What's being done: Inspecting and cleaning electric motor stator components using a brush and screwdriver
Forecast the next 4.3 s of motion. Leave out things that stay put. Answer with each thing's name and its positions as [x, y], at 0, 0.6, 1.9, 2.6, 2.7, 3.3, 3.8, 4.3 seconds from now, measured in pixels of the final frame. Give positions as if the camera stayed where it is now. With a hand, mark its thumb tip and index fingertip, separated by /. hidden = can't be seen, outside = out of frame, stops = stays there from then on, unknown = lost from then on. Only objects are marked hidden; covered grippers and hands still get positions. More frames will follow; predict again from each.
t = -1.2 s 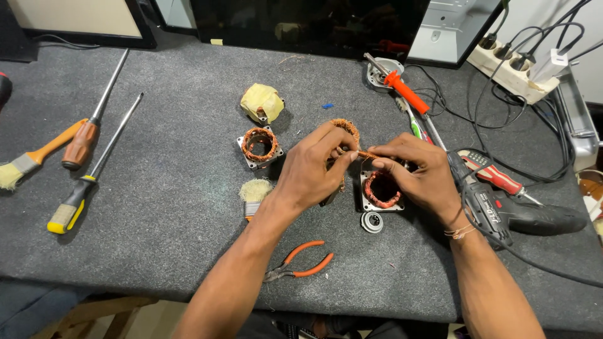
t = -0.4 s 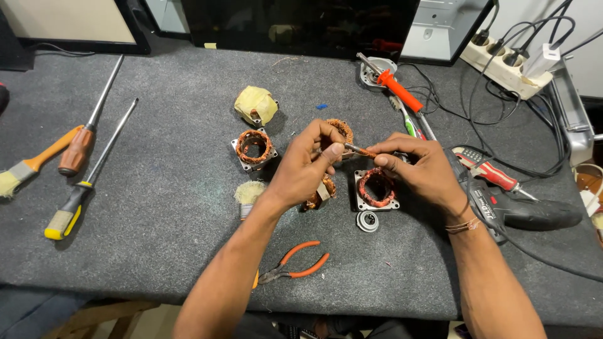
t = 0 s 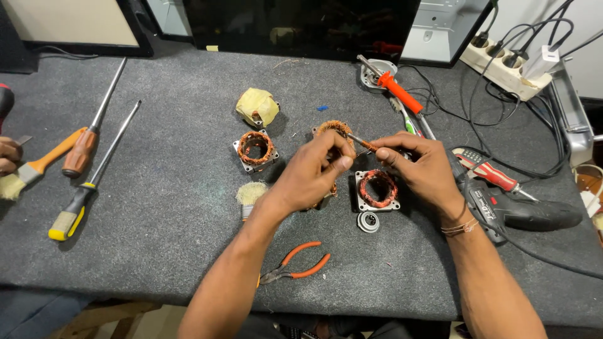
metal rod wound with copper wire: [368, 146] [369, 146] [410, 113] [379, 136] [376, 137] [388, 128] [386, 130] [368, 142]
left hand: [350, 157]/[350, 155] [355, 158]/[339, 169] [273, 132]/[290, 123] [343, 137]/[336, 124] [346, 139]/[343, 135] [369, 177]/[367, 185] [377, 168]/[356, 187] [365, 153]/[364, 154]
right hand: [375, 151]/[371, 144] [375, 151]/[373, 143] [418, 121]/[416, 114] [386, 142]/[386, 132] [383, 144]/[383, 133] [393, 133]/[394, 126] [390, 137]/[391, 129] [379, 151]/[378, 143]

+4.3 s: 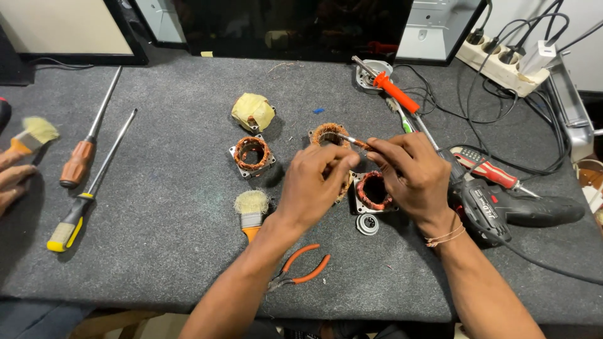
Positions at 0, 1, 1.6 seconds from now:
metal rod wound with copper wire: [361, 144] [369, 152] [380, 142]
left hand: [357, 155]/[357, 156] [308, 142]/[308, 150] [279, 115]/[288, 127]

